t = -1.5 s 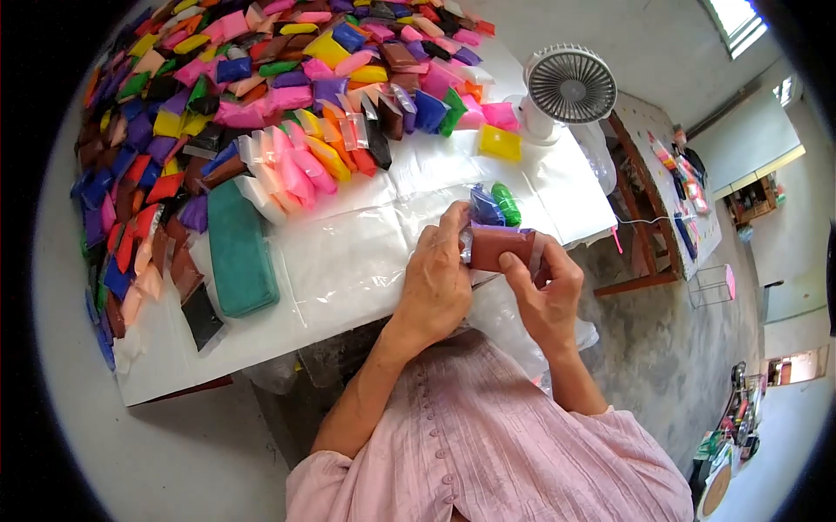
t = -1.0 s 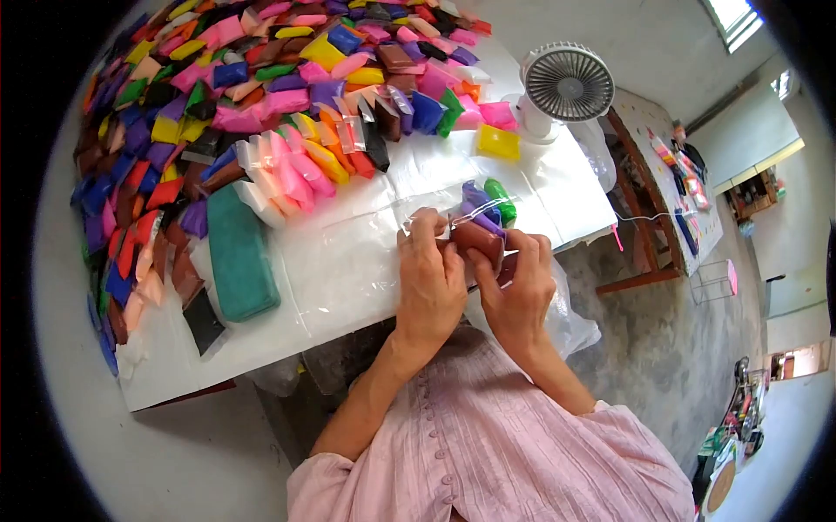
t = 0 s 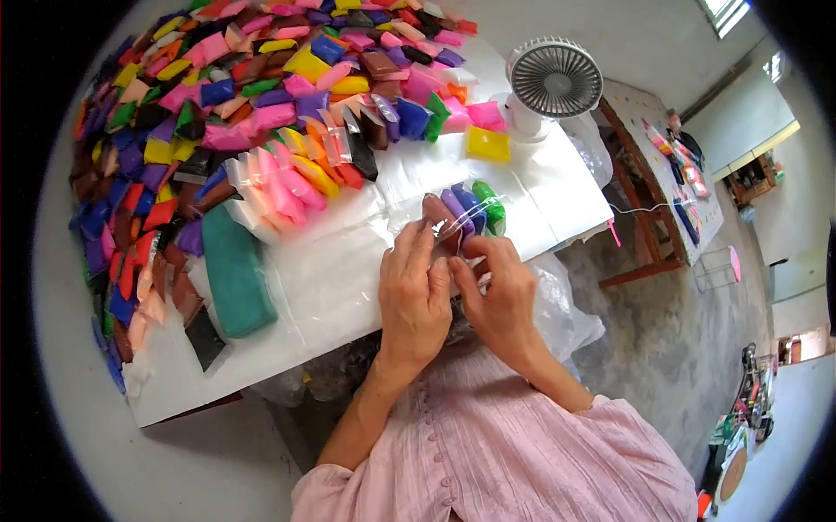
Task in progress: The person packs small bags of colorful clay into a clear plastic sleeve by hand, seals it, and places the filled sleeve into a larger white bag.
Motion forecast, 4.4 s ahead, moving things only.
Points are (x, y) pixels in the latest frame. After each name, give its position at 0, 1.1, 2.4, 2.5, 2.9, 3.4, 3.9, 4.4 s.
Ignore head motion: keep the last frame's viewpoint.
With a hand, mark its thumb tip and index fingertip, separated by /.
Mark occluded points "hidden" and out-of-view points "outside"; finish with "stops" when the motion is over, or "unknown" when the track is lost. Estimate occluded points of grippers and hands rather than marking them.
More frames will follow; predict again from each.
brown and purple clay packets: (448, 217) (430, 222) stops
red and black clay packets: (355, 157) (348, 153) (454, 245) (454, 256) (456, 253) (445, 257) (436, 256) (411, 234)
clear plastic sleeve: (411, 244) (383, 249) (382, 257) stops
left hand: (440, 261)/(429, 225) (442, 272)/(433, 225) (439, 273)/(430, 231) (435, 274)/(436, 226) (420, 274)/(415, 210) (412, 272)/(403, 216) (406, 278)/(390, 248) (405, 275)/(391, 239)
right hand: (455, 262)/(470, 247) (319, 155)/(377, 157) (459, 238)/(465, 220) (460, 254)/(464, 237) (459, 252)/(465, 238) (452, 274)/(476, 242) (441, 277)/(465, 256) (417, 271)/(436, 265)

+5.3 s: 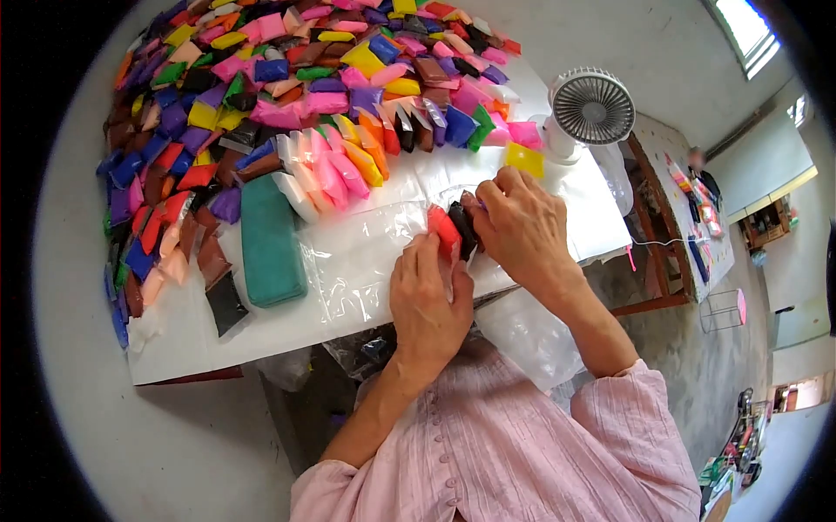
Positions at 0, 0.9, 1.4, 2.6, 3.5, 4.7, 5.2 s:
blue and green clay packets: hidden (505, 207) (506, 206) (498, 206) hidden (497, 231) (497, 231)
right hand: (469, 203)/(485, 198) (506, 202)/(509, 188) (508, 214)/(508, 192) (507, 206)/(509, 199) (508, 207)/(511, 204) (521, 236)/(527, 228) (473, 269)/(481, 260)

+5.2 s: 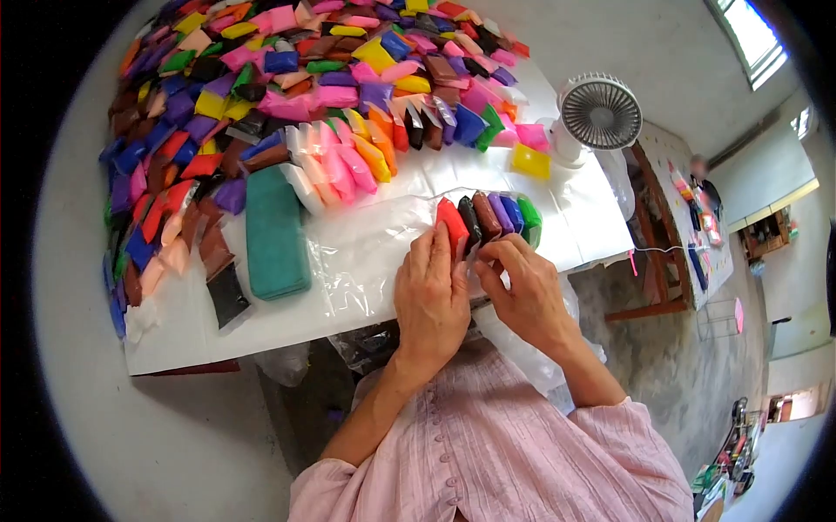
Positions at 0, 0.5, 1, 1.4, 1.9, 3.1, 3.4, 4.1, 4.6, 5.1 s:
yellow and orange clay packets: (378, 154) (378, 154) (374, 150) (375, 156) (379, 158) (460, 251) (448, 244) (427, 235) (421, 231) (428, 228)
left hand: (461, 262)/(443, 223) (462, 259)/(443, 229) (462, 268)/(445, 225) (464, 269)/(447, 228) (458, 252)/(444, 229) (438, 266)/(413, 206) (434, 261)/(402, 209) (416, 282)/(407, 244) (405, 273)/(399, 233) (427, 264)/(409, 227)
right hand: (480, 268)/(488, 259) (407, 164)/(426, 162) (366, 141)/(393, 131) (377, 151)/(398, 133) (378, 156)/(399, 141) (474, 250)/(484, 235) (460, 252)/(473, 234) (438, 263)/(455, 248) (431, 279)/(437, 263) (441, 285)/(442, 266)

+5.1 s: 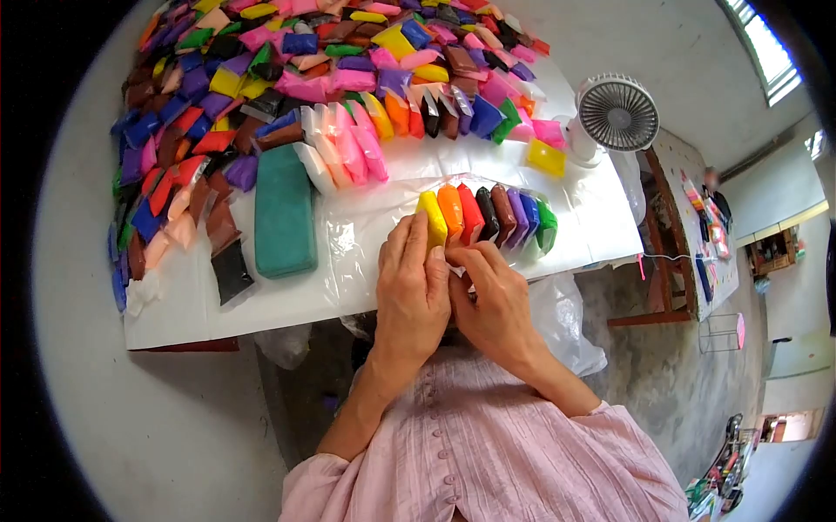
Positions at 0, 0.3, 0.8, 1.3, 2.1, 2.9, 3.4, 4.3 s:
yellow and orange clay packets: (440, 214) (436, 213) (426, 223) (419, 218) (430, 221) (434, 205) stops
two pink clay packets: (363, 155) (363, 155) (361, 162) (364, 160) (367, 164) (414, 233) (414, 234) (403, 217)
left hand: (437, 250)/(421, 212) (437, 248)/(421, 211) (443, 255)/(422, 209) (443, 255)/(423, 207) (440, 246)/(424, 206) (403, 253)/(377, 200) (408, 254)/(368, 208) (396, 246)/(378, 221)
right hand: (450, 273)/(451, 254) (467, 257)/(471, 242) (331, 143)/(387, 137) (346, 145)/(383, 140) (362, 146)/(391, 133) (423, 241)/(437, 232) (417, 254)/(441, 226) (415, 262)/(419, 250)

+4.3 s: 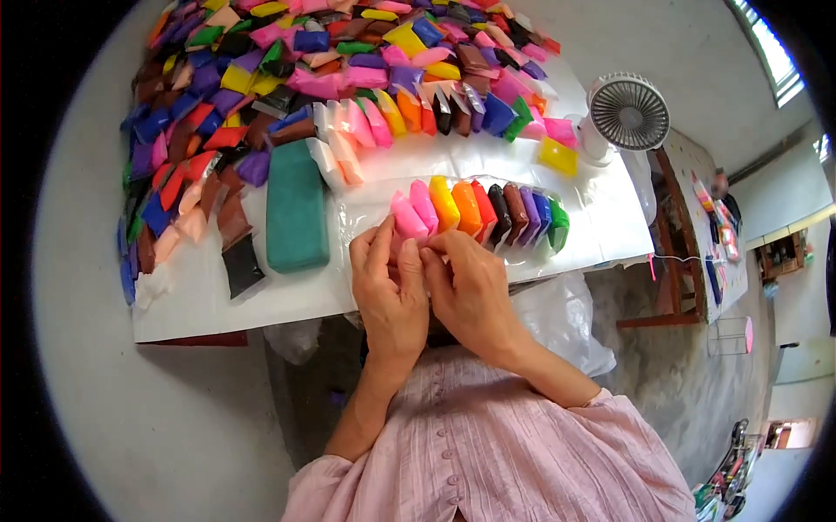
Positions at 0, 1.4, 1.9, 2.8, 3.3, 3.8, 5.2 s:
white and peach clay packets: (336, 162) (336, 162) (332, 163) (347, 138) (409, 228) (403, 235) (376, 206)
clear plastic sleeve: (452, 240) (434, 242) (430, 251) (433, 253) (436, 256) (441, 254) (440, 245)
left hand: (408, 241)/(391, 216) (421, 237)/(392, 206) (411, 245)/(389, 204) (393, 256)/(369, 200) (386, 257)/(366, 201) (397, 263)/(364, 217) (374, 316)/(375, 316)
right hand: (427, 257)/(431, 246) (428, 179)/(444, 181) (296, 163)/(343, 145) (346, 144)/(385, 131) (414, 233)/(430, 221) (408, 252)/(432, 230) (367, 231)/(401, 236)

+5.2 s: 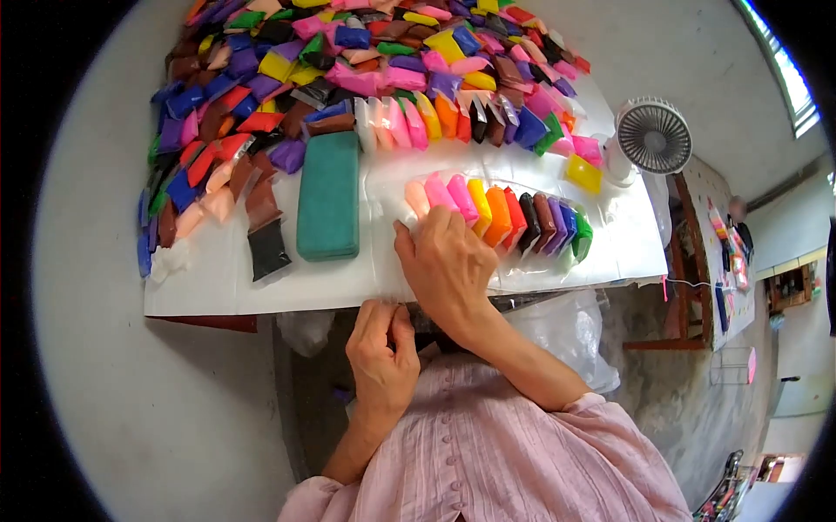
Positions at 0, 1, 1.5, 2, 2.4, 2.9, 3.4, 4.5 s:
clear plastic sleeve: (473, 248) (482, 245) (486, 245) (493, 240) (497, 240) (499, 241) (497, 245) (474, 252)
left hand: (400, 311)/(401, 311) (409, 314)/(417, 321) (460, 314)/(469, 323) (468, 309)/(480, 326) (479, 306)/(499, 314) (479, 313)/(492, 324) (473, 362)/(476, 368) (489, 235)/(497, 177)
right hand: (400, 228)/(433, 236) (439, 255)/(450, 250) (494, 275)/(506, 268) (502, 271)/(509, 262) (523, 258)/(532, 256) (535, 263)/(541, 263) (564, 252)/(574, 247) (529, 230)/(534, 188)

